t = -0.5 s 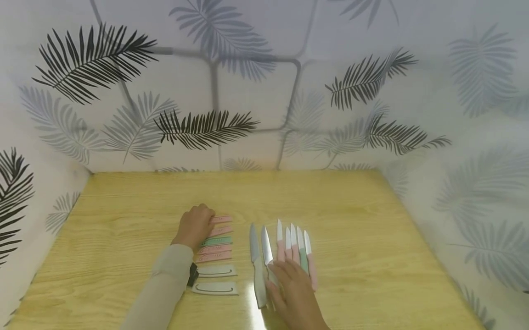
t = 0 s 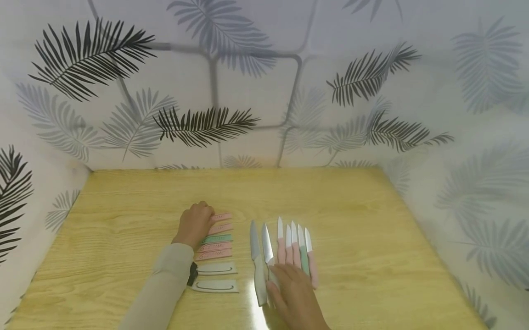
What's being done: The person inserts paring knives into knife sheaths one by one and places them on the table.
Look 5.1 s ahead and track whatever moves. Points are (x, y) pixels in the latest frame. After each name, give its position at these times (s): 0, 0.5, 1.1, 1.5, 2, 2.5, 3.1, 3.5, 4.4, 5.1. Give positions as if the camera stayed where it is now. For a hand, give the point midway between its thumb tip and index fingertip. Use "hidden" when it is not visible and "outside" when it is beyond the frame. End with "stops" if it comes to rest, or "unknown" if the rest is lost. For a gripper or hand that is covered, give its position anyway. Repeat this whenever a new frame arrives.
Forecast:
pink knife sheath: (218, 217) (220, 217) (216, 217) (215, 222) (210, 242) (210, 247) (209, 248) (209, 247) (210, 244) (214, 247)
pink-handled paring knife: (281, 241) (281, 241) (281, 241) (281, 241) (282, 244) (278, 244) (276, 244) (278, 241) (264, 255) (256, 259)
left hand: (220, 214) (219, 215) (216, 216) (212, 219) (205, 234) (207, 239) (207, 240) (207, 240) (206, 237) (211, 240)
right hand: (269, 267) (270, 269) (272, 265) (279, 255) (283, 245) (280, 244) (280, 243) (282, 242) (277, 260) (275, 259)

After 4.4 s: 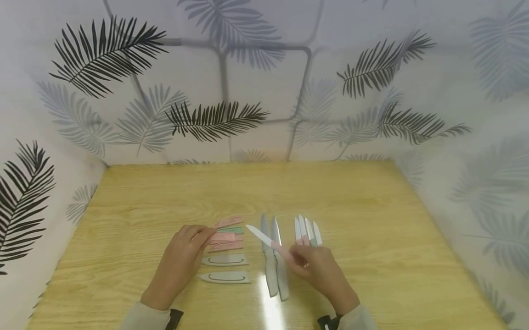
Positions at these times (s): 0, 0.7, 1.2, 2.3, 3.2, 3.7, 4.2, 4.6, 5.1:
pink knife sheath: (222, 237) (225, 239) (227, 245) (241, 252) (306, 242) (318, 253) (329, 264) (338, 272) (339, 274)
pink-handled paring knife: (275, 246) (269, 250) (266, 253) (259, 257) (319, 260) (328, 273) (338, 285) (345, 295) (344, 294)
left hand: (218, 230) (223, 233) (228, 237) (241, 243) (228, 226) (228, 217) (225, 215) (227, 215) (231, 216)
right hand: (288, 252) (285, 252) (284, 255) (273, 257) (323, 270) unknown

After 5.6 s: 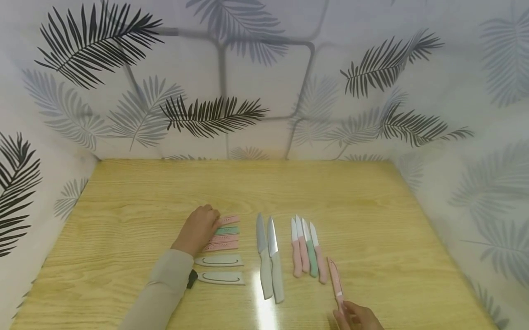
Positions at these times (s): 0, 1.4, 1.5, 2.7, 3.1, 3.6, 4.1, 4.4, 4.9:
pink knife sheath: (226, 220) (224, 219) (223, 219) (224, 235) (224, 239) stops
left hand: (225, 219) (220, 218) (221, 217) (218, 230) (219, 236) stops
right hand: (335, 294) (334, 295) (333, 294) (297, 250) (298, 239) (296, 243) stops

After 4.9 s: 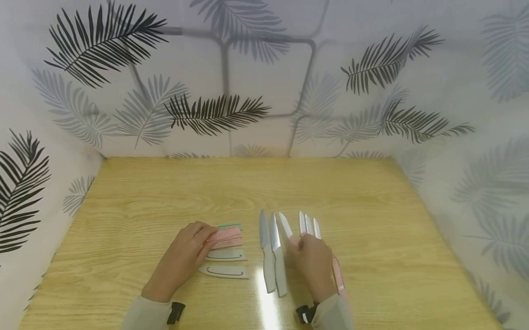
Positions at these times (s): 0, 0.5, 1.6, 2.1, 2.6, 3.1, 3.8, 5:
pink knife sheath: (226, 234) (227, 234) (229, 238) (233, 240) (236, 244) (241, 248) (242, 252) (294, 239)
pink-handled paring knife: (293, 238) (294, 240) (278, 249) (278, 251) (268, 251) (261, 253) (261, 258) (309, 256)
left hand: (222, 231) (223, 232) (227, 232) (230, 231) (235, 235) (240, 239) (240, 243) (228, 230)
right hand: (296, 241) (298, 243) (286, 249) (284, 247) (277, 248) (271, 249) (268, 253) (311, 253)

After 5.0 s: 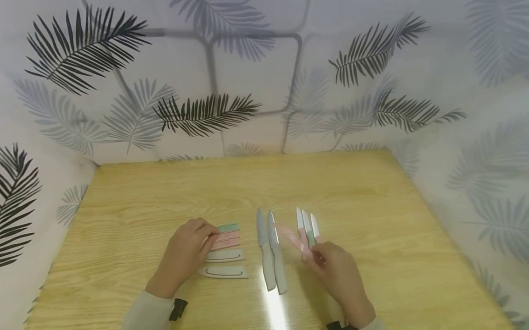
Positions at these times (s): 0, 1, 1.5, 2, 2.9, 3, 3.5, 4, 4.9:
pink knife sheath: (290, 236) (353, 266) (353, 266) (351, 266) (347, 262) stops
pink-handled paring knife: (306, 252) (361, 290) (360, 288) (358, 289) (357, 288) (357, 288) hidden hidden hidden
green knife sheath: (226, 228) (226, 228) (226, 228) (226, 228) (228, 227) (227, 227) (227, 227) (230, 234) (234, 244)
left hand: (224, 231) (221, 221) (222, 217) (218, 222) (223, 226) (222, 226) (221, 222) (226, 229) (230, 240)
right hand: (308, 249) (355, 287) (354, 285) (357, 277) (357, 270) (356, 269) (343, 262) (328, 254) (317, 242)

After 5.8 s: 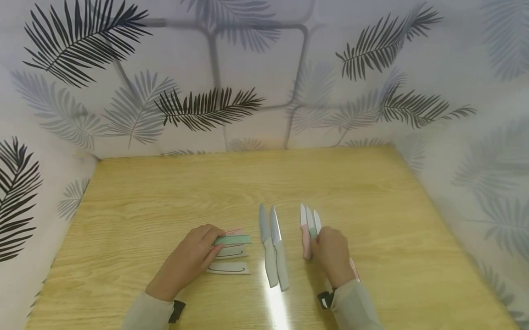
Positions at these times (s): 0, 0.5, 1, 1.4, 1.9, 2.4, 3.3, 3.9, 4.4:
green-handled paring knife: (312, 231) (310, 231) (311, 236) (317, 240) (318, 237) (306, 241) (284, 250) stops
right hand: (314, 237) (307, 234) (310, 238) (317, 246) (316, 241) (312, 242) (295, 249) stops

